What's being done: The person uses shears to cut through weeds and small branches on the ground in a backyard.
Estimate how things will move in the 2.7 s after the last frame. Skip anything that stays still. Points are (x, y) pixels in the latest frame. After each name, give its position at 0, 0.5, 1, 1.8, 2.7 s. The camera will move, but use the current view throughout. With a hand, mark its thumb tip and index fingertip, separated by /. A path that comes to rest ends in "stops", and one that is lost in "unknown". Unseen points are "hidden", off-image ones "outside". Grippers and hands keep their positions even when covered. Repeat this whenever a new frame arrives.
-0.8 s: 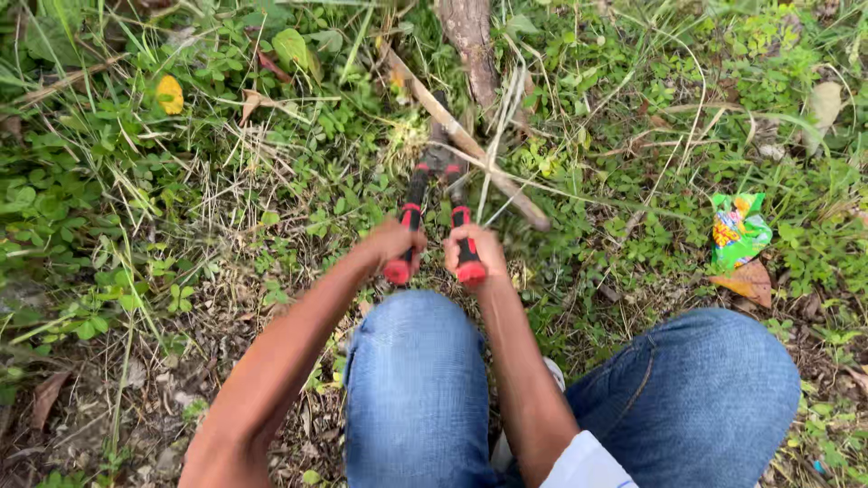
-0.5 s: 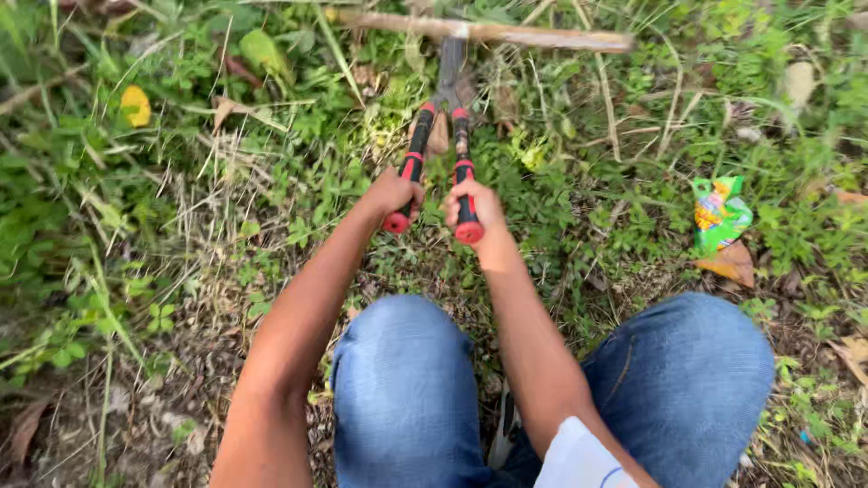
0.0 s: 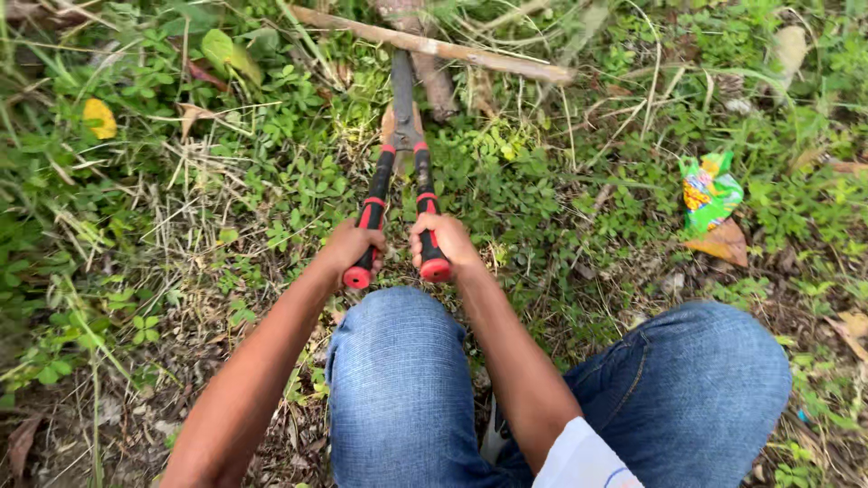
hedge shears with red and black handles: (403, 156) (422, 85) (479, 121) (387, 172) (386, 229)
thin light brown stick: (434, 47) (446, 34) hidden hidden hidden
left hand: (382, 243)/(378, 240) (420, 144)/(415, 127) (446, 168)/(442, 163) (337, 266)/(332, 256) (349, 315)/(341, 311)
right hand: (418, 223)/(421, 230) (459, 129)/(456, 125) (486, 142)/(493, 142) (424, 230)/(425, 231) (411, 299)/(411, 303)

